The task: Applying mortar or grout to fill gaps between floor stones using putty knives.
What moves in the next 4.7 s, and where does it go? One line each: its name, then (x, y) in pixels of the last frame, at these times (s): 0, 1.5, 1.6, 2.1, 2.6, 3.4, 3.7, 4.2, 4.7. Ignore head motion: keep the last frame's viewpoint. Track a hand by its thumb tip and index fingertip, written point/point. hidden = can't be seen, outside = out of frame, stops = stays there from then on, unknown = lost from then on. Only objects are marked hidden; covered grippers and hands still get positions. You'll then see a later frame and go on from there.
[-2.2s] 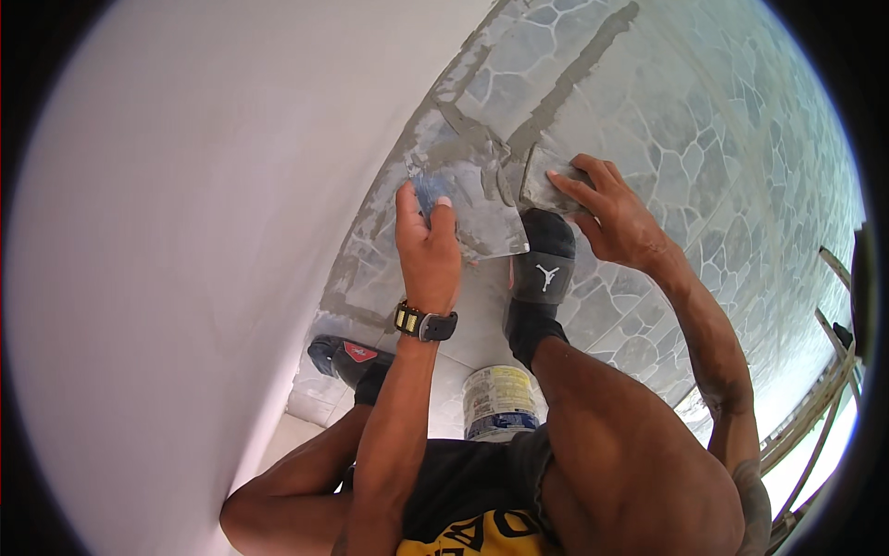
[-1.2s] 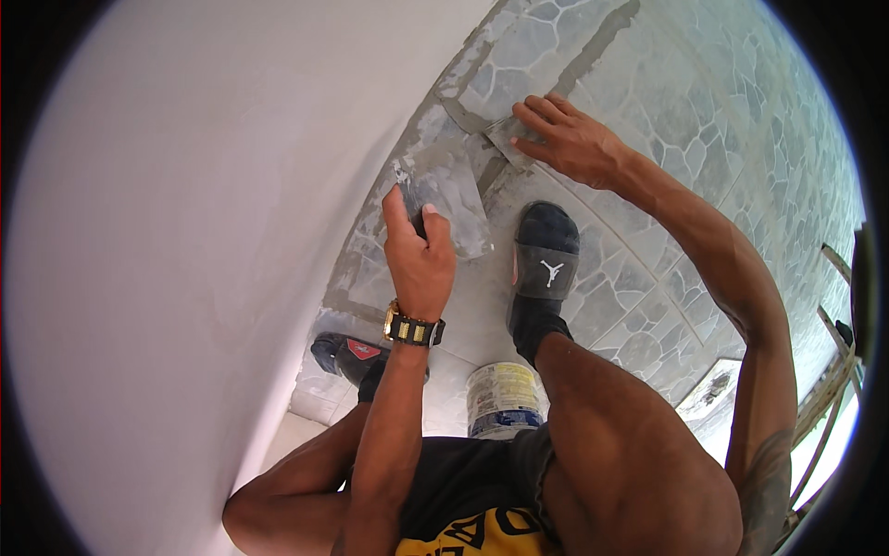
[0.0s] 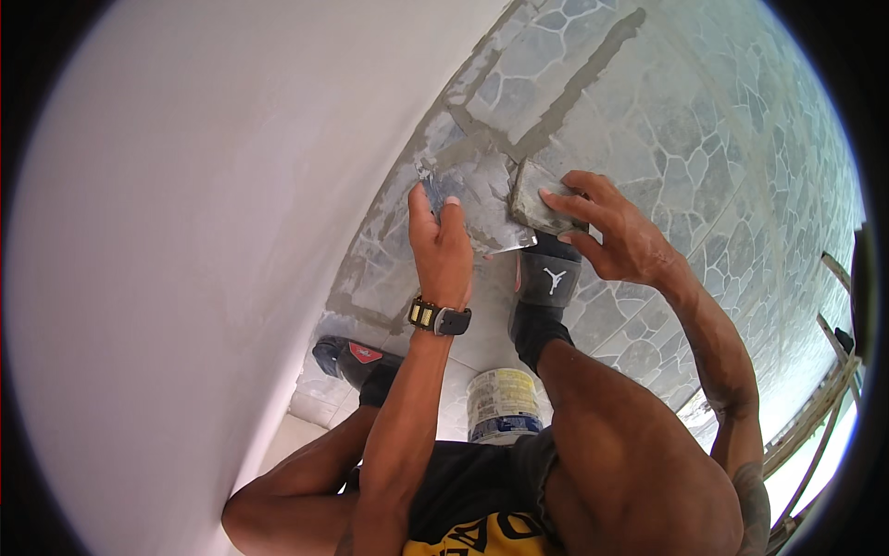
wide metal putty knife: (476, 206) (412, 273) (405, 274) (441, 244) (508, 216) (550, 195) (526, 187) (517, 193) (475, 221)
narrow dark grout scraper: (547, 200) (515, 183) (513, 182) (575, 201) (567, 223) (669, 5) (656, 1) (621, 56) (541, 166)
left hand: (453, 196)/(445, 177) (388, 271)/(375, 231) (379, 273)/(368, 235) (417, 242)/(413, 220) (490, 209)/(490, 188) (524, 183)/(515, 160) (497, 173)/(489, 152) (493, 186)/(485, 160) (446, 219)/(436, 190)
right hand: (574, 240)/(549, 198) (542, 207)/(525, 185) (543, 216)/(533, 199) (589, 193)/(588, 193) (603, 258)/(577, 217) (683, 17)/(678, 9) (672, 15)/(663, 5) (639, 77)/(631, 66) (558, 203)/(552, 185)

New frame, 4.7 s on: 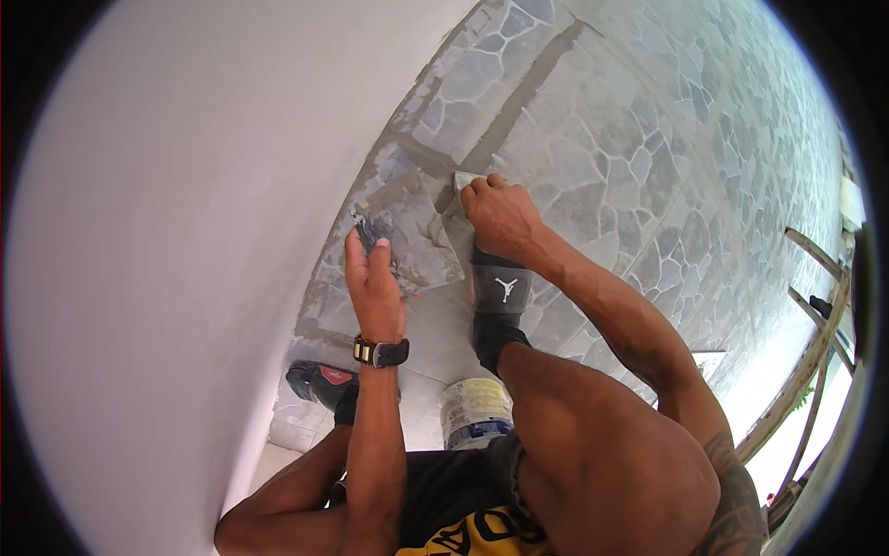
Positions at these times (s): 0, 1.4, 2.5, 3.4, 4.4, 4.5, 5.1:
wide metal putty knife: (408, 239) (433, 226) (402, 223) (380, 227) outside outside outside
narrow dark grout scraper: (469, 183) (554, 19) (565, 49) (489, 88) (573, 542) outside outside
left hand: (383, 240)/(374, 216) (405, 219)/(396, 191) (373, 227)/(367, 194) (353, 227)/(344, 196) outside outside outside
right hand: (487, 215)/(482, 199) (564, 27)/(562, 16) (576, 60)/(572, 50) (504, 108)/(503, 94) outside/(602, 530) outside outside

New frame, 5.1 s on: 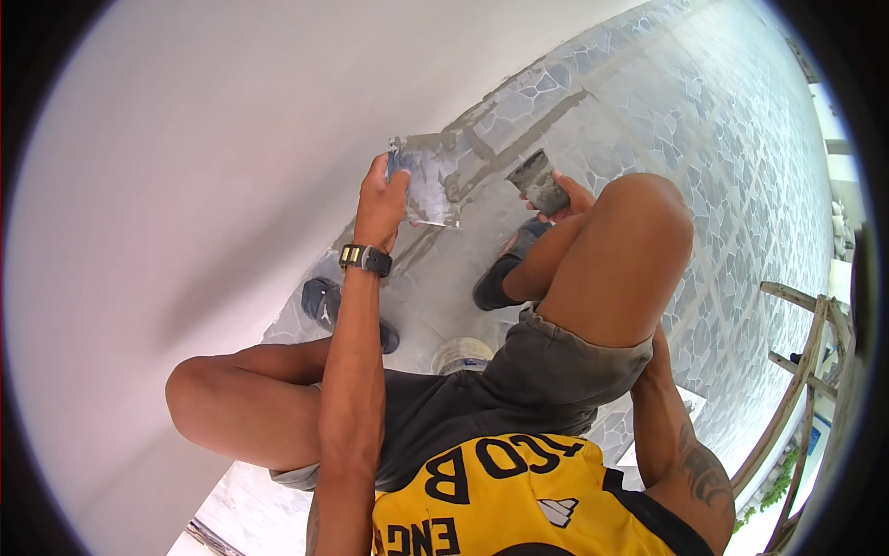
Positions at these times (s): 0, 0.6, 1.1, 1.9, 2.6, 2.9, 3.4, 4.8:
wide metal putty knife: (425, 179) (409, 166) (398, 168) (407, 179) (409, 183) (422, 162) (550, 39) outside
narrow dark grout scraper: (539, 182) (480, 167) (478, 174) (489, 176) (484, 167) (522, 163) (664, 152) (806, 175)
left hand: (406, 172)/(410, 153) (392, 161)/(393, 148) (384, 163)/(388, 153) (389, 170)/(393, 158) (395, 173)/(399, 161) (404, 158)/(406, 144) (527, 32)/outside outside
right hand: (665, 294)/(627, 248) (490, 180)/(483, 161) (496, 189)/(487, 174) (504, 196)/(495, 182) (497, 185)/(495, 169) (534, 177)/(534, 174) (699, 166)/(665, 146) unknown

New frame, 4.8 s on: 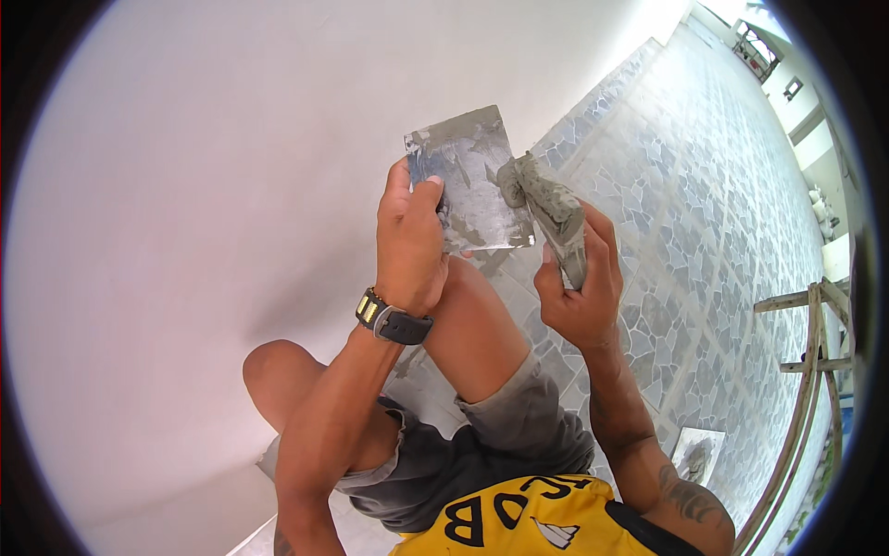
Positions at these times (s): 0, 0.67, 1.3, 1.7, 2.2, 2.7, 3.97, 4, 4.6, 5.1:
wide metal putty knife: (468, 181) (494, 180) (588, 197) (591, 191) (590, 188) (497, 166) (413, 184) stops
narrow dark grout scraper: (554, 217) (585, 244) (578, 255) (586, 243) (597, 215) (570, 226) (495, 246) (497, 245) (497, 256) (485, 253)
left hand: (434, 177)/(441, 156) (476, 189)/(464, 149) (547, 237)/(578, 194) (543, 232)/(584, 195) (541, 225)/(585, 191) (482, 174)/(484, 141) (393, 184)/(396, 160) stops
right hand: (550, 254)/(567, 205) (593, 263)/(597, 240) (585, 264)/(575, 257) (596, 244)/(580, 241) (617, 220)/(604, 220) (580, 229)/(571, 226) (497, 258)/(499, 253) (500, 256)/(504, 251) (500, 273)/(500, 265) (489, 262)/(489, 260)

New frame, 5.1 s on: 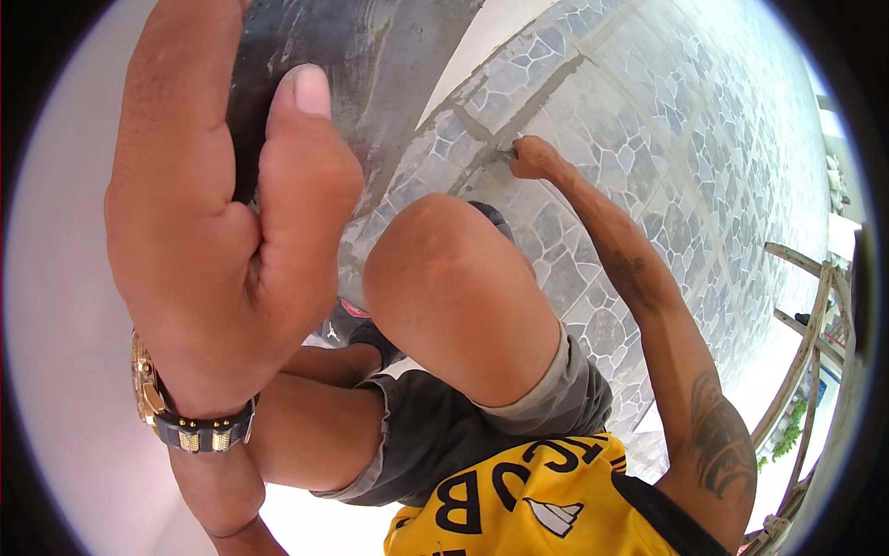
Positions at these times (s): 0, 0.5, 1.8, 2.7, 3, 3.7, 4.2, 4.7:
wide metal putty knife: (350, 76) (346, 103) (378, 112) (461, 96) (444, 128) (408, 129) (387, 113) (405, 113)
narrow dark grout scraper: (510, 153) (545, 164) (520, 161) (573, 194) (543, 207) (539, 190) (551, 170) (532, 164)
left hand: (271, 85)/outside (276, 96)/outside (321, 80)/outside (392, 66)/outside (380, 101)/outside (355, 100)/outside (327, 92)/(313, 3) (351, 91)/(341, 8)
right hand: (517, 168)/(516, 163) (556, 177)/(559, 171) (531, 163)/(533, 159) (578, 210)/(577, 200) (554, 222)/(553, 211) (543, 207)/(546, 195) (559, 183)/(562, 174) (534, 190)/(534, 180)

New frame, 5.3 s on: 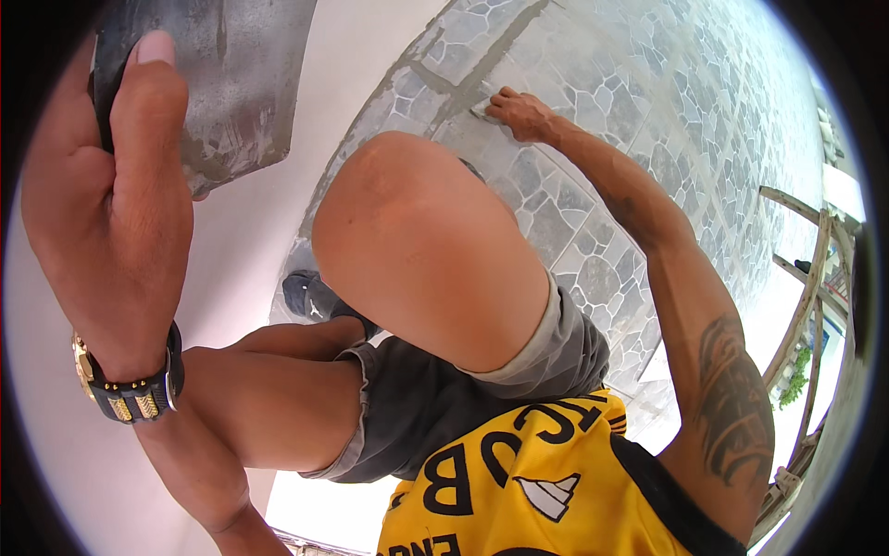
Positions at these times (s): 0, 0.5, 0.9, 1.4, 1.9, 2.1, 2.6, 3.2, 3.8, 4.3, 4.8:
wide metal putty knife: (208, 72) hidden hidden hidden hidden hidden (818, 207) (775, 263) (778, 347) (796, 379) (808, 424)
narrow dark grout scraper: (486, 110) (611, 189) (770, 199) hidden (729, 62) (761, 140) (693, 402) (676, 429) (664, 448) (770, 460) (789, 435)
right hand: (510, 122)/(494, 114) (623, 204)/(615, 188) (784, 221)/(769, 189) unknown

